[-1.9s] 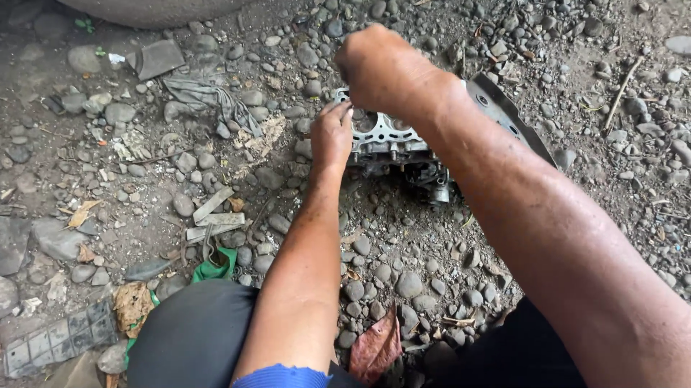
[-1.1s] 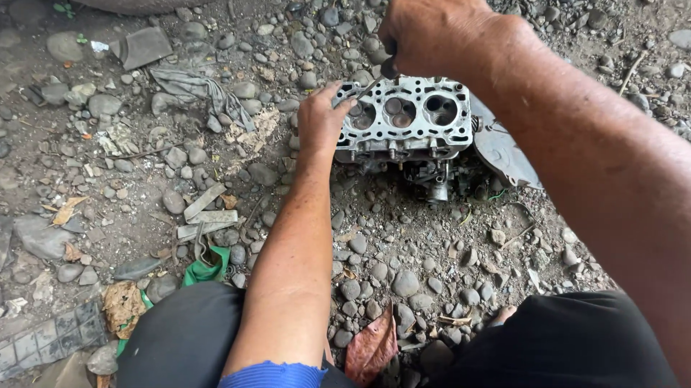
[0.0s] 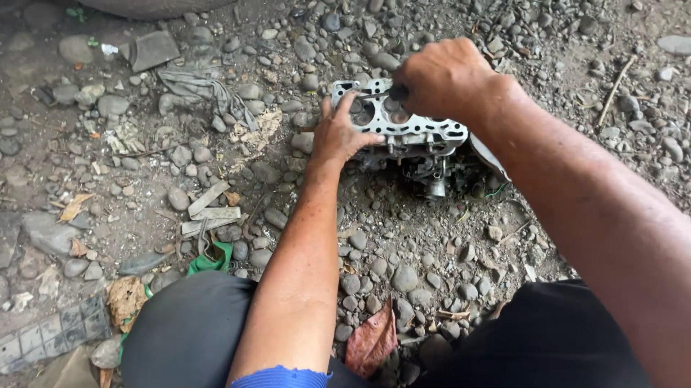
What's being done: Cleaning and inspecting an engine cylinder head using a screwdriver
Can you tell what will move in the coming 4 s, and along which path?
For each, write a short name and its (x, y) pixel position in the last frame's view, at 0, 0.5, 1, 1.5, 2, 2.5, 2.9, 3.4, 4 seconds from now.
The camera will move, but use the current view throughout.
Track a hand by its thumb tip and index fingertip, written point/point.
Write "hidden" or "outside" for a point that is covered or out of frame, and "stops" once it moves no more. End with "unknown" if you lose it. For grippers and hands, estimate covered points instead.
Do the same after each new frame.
screwdriver with dark handle: (387, 94) hidden hidden hidden (365, 107) stops
left hand: (383, 139)/(352, 90) (379, 135)/(347, 93) (378, 134)/(349, 99) (374, 138)/(334, 92) (376, 136)/(343, 93) (374, 133)/(355, 104) (377, 134)/(342, 91) (373, 133)/(362, 110) (377, 135)/(339, 102)
right hand: (401, 93)/(390, 68) (349, 105)/(358, 107) (370, 106)/(360, 106) (395, 115)/(394, 130) (373, 137)/(383, 135) (398, 100)/(409, 100) (387, 114)/(412, 115) (388, 92)/(362, 49) (397, 120)/(399, 119)

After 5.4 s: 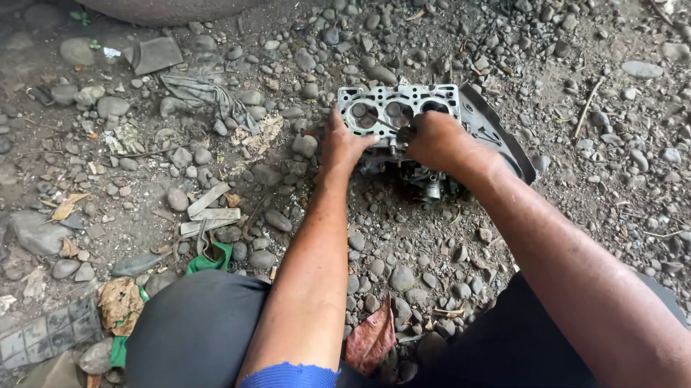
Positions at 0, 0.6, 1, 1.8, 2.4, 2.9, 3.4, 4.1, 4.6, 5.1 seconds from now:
screwdriver with dark handle: (395, 130) (362, 146) (379, 138) (389, 134) (386, 135) (386, 135) (384, 134) (383, 131) (384, 138) (382, 138)
left hand: (380, 140)/(335, 106) (362, 151)/(334, 110) (368, 148)/(340, 110) (349, 130)/(333, 110) (356, 120)/(335, 111) (352, 123)/(331, 114) (353, 120)/(333, 110) (353, 123)/(336, 110) (361, 126)/(338, 124) (339, 86)/(341, 92)
right hand: (405, 155)/(412, 146) (347, 180)/(367, 153) (390, 183)/(383, 147) (396, 174)/(383, 146) (390, 158)/(388, 145) (389, 165)/(386, 152) (389, 151)/(386, 147) (383, 158)/(383, 139) (387, 165)/(389, 140) (390, 166)/(382, 146)

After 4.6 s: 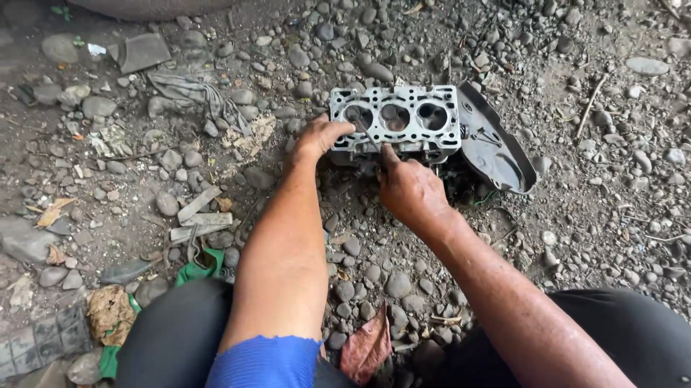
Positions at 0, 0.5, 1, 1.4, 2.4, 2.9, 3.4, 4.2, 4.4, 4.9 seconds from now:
screwdriver with dark handle: (378, 145) (376, 146) (371, 144) (372, 139) (366, 143) (373, 136) (374, 142) (367, 136) (368, 136) (370, 142)
left hand: (354, 131)/(331, 128) (330, 90)/(333, 94) (335, 95)/(330, 95) (336, 94)/(333, 93) (336, 97)/(331, 95) (337, 96)/(334, 94) (335, 101)/(334, 95) (337, 94)/(334, 90) stops
right hand: (380, 174)/(383, 147) (383, 176)/(376, 153) (382, 180)/(372, 159) (381, 165)/(373, 148) (378, 179)/(370, 159) (387, 186)/(374, 146) (381, 170)/(378, 149) (373, 164)/(372, 151) stops

